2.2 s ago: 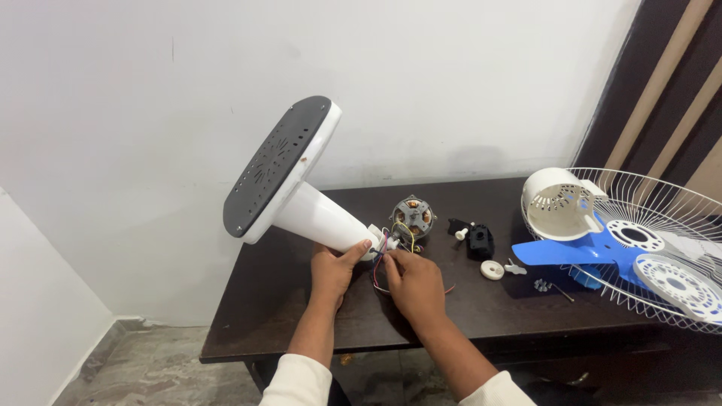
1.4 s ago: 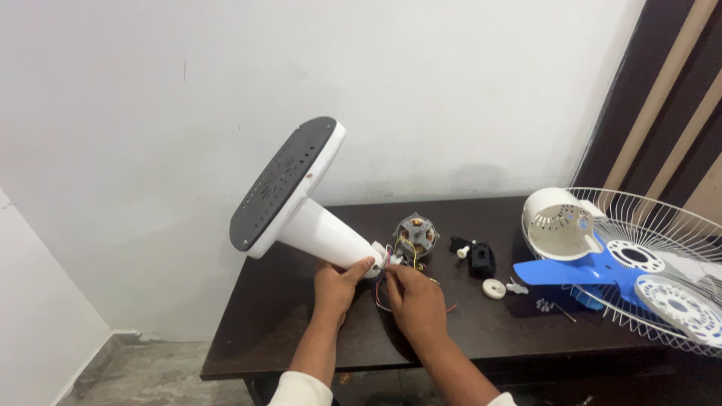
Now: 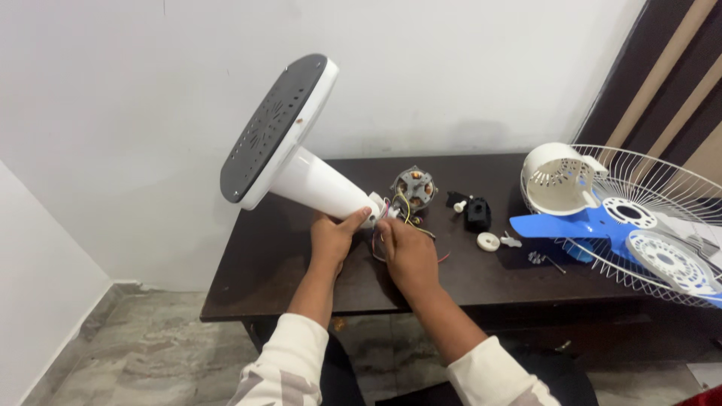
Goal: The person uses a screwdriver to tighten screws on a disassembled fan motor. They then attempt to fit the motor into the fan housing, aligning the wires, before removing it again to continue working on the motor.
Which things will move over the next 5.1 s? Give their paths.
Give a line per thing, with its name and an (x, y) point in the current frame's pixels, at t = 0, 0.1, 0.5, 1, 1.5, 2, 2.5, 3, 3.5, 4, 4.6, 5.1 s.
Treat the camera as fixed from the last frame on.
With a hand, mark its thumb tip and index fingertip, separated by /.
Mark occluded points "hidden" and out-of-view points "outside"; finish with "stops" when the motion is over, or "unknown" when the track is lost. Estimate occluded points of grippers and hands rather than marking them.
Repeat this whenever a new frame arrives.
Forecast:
white fan stand with black base plate: (291, 166) (291, 165) (292, 165) (292, 165) (288, 166) (298, 169) (299, 167) (298, 166) (308, 166) (298, 174) (298, 177) (299, 181)
left hand: (366, 211)/(349, 199) (366, 211)/(350, 199) (368, 210)/(350, 199) (367, 211)/(353, 202) (366, 210)/(355, 202) (368, 210)/(356, 202) (370, 213)/(348, 198) (368, 213)/(346, 199) (371, 212)/(350, 198) (371, 216)/(360, 207) stops

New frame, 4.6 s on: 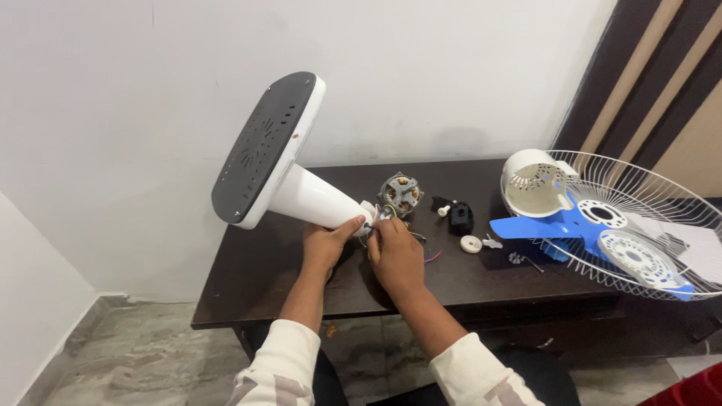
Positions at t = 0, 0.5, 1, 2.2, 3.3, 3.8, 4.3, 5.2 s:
left hand: (361, 220)/(349, 213) (362, 222)/(349, 214) (362, 217)/(351, 208) (360, 216)/(350, 209) (352, 208)/(342, 206) (355, 222)/(348, 215) (353, 218)/(341, 206) (355, 225)/(347, 215)
right hand: (372, 232)/(376, 228) (378, 225)/(383, 233) (377, 224)/(383, 227) (372, 223)/(380, 227) (368, 218)/(375, 225) (369, 229)/(375, 231) (362, 226)/(364, 223) (362, 239)/(367, 237)

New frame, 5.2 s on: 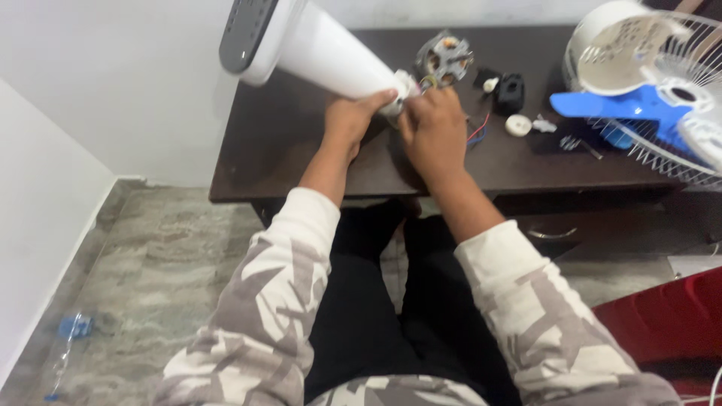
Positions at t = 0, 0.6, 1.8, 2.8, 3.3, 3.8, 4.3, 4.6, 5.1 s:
white fan stand with black base plate: (299, 36) (293, 40) (295, 33) (295, 33) (300, 31) (300, 33) (296, 43) (286, 38) (288, 27)
bundle of colored wires: (419, 94) (416, 95) (421, 89) (420, 79) (421, 86) (416, 86) (417, 95) (414, 94) (412, 99)
left hand: (394, 96)/(383, 85) (388, 94)/(376, 81) (389, 89)/(379, 81) (387, 80)/(377, 73) (390, 86)/(381, 77) (391, 89)/(380, 79) (389, 88)/(380, 78) (384, 82)/(376, 76) (385, 83)/(378, 79)
right hand: (404, 112)/(409, 110) (412, 96)/(416, 103) (409, 103)/(415, 104) (406, 101)/(410, 95) (412, 94)/(413, 101) (409, 102)/(408, 95) (413, 93)/(419, 94) (410, 96)/(413, 95) (407, 100)/(412, 97)

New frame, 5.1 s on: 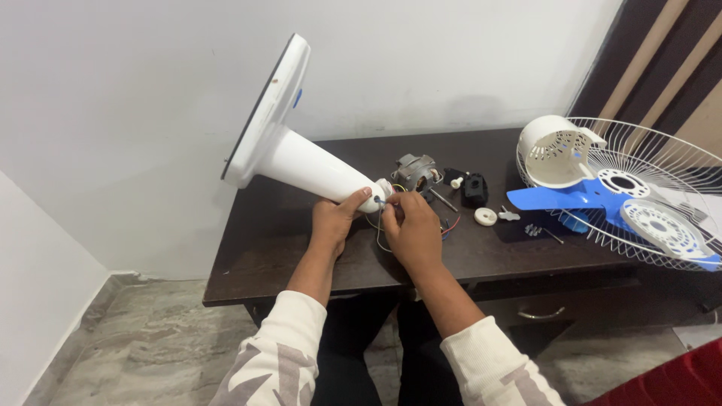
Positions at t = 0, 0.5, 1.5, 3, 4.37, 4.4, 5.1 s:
white fan stand with black base plate: (284, 151) (286, 150) (295, 140) (281, 159) (278, 161) (279, 161) (278, 173)
bundle of colored wires: (390, 205) (389, 206) (388, 217) (380, 224) stops
right hand: (386, 206)/(391, 203) (387, 206)/(391, 205) (399, 198)/(393, 192) (373, 210)/(386, 191) (377, 201)/(385, 193) (378, 201)/(385, 193) (381, 197)/(388, 188)

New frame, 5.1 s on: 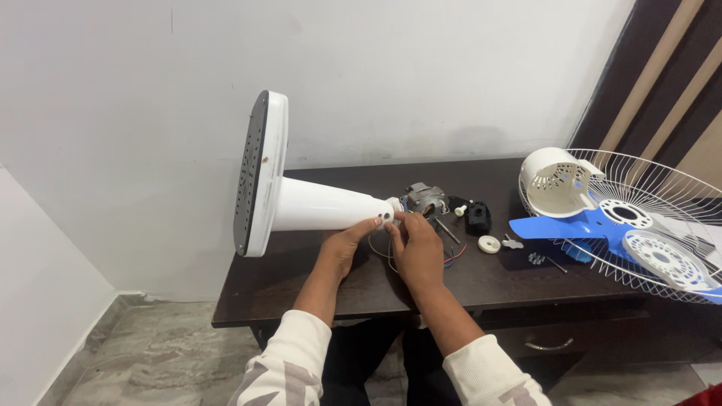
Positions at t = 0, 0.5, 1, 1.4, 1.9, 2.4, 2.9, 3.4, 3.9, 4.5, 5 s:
white fan stand with black base plate: (289, 201) (288, 199) (289, 201) (285, 203) (285, 201) (284, 200) (282, 197) (293, 207) (310, 209) (305, 209) (312, 210)

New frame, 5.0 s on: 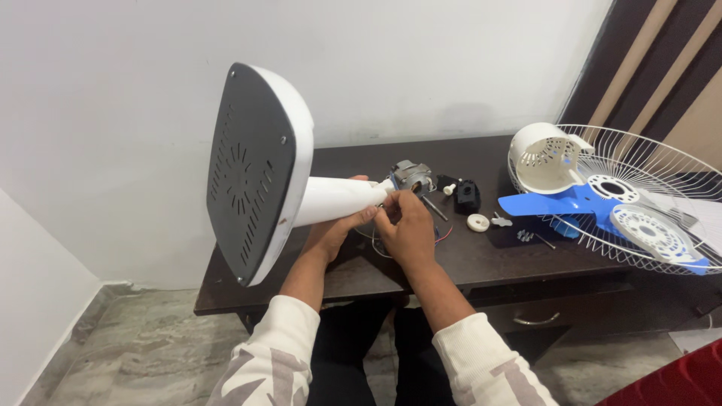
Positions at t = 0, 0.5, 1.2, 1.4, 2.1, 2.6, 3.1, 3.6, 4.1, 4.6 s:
white fan stand with black base plate: (296, 196) (292, 197) (310, 189) (310, 192) (304, 193) (294, 197) (292, 198) (282, 195) (272, 198) (258, 195)
metal pivot bolt: (381, 205) (380, 206) hidden hidden (382, 212) (384, 210) (447, 237) (486, 238) (479, 232) (479, 232)
left hand: (375, 212)/(366, 180) (374, 211)/(365, 180) (374, 216)/(365, 184) (374, 216)/(365, 185) (376, 216)/(368, 184) (372, 210)/(366, 183) (370, 209)/(364, 182) (367, 201)/(362, 181) (364, 202)/(360, 183) (357, 197)/(361, 182)
right hand: (375, 208)/(390, 206) (373, 210)/(387, 203) (374, 213)/(386, 213) (371, 219)/(385, 216) (377, 213)/(389, 213) (386, 215)/(395, 213) (452, 245)/(459, 244) (487, 244)/(502, 235) (468, 334)/(443, 304) (466, 372)/(430, 319)

